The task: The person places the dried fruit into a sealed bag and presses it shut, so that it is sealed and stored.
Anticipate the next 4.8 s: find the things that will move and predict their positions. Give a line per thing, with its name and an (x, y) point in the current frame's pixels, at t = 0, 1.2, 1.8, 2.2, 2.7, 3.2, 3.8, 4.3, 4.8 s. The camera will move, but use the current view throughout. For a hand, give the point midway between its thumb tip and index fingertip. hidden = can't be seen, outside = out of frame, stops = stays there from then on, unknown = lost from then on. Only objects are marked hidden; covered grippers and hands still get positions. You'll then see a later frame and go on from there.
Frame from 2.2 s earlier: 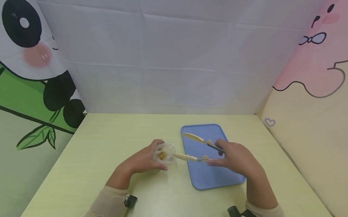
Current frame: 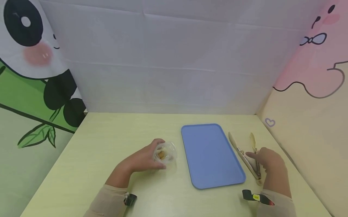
clear zip bag of dried fruit: (165, 154) (169, 167) (178, 157) (181, 156) (184, 156) (192, 165) (180, 162) (177, 158) (176, 161)
left hand: (161, 153) (164, 152) (171, 162) (170, 164) (170, 165) (170, 158) (164, 153) (156, 145) (160, 149)
right hand: (246, 156) (182, 164) (191, 151) (199, 145) (204, 143) (197, 149) (195, 141) (177, 171) (180, 167)

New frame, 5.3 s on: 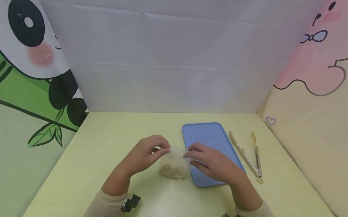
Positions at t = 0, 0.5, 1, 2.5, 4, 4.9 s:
left hand: (165, 151) (167, 152) (162, 151) (158, 145) (159, 151) (161, 153)
right hand: (183, 160) (184, 152) (187, 149) (191, 146) (188, 152) (186, 153)

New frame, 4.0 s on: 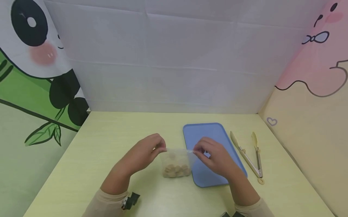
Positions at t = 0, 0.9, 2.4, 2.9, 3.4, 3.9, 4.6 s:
clear zip bag of dried fruit: (178, 163) (178, 163) (178, 166) stops
left hand: (161, 151) (162, 153) (167, 157) (170, 158) (170, 159) (175, 161) (171, 158)
right hand: (189, 152) (188, 153) (185, 155) (183, 157) (182, 158) (179, 160) (183, 157)

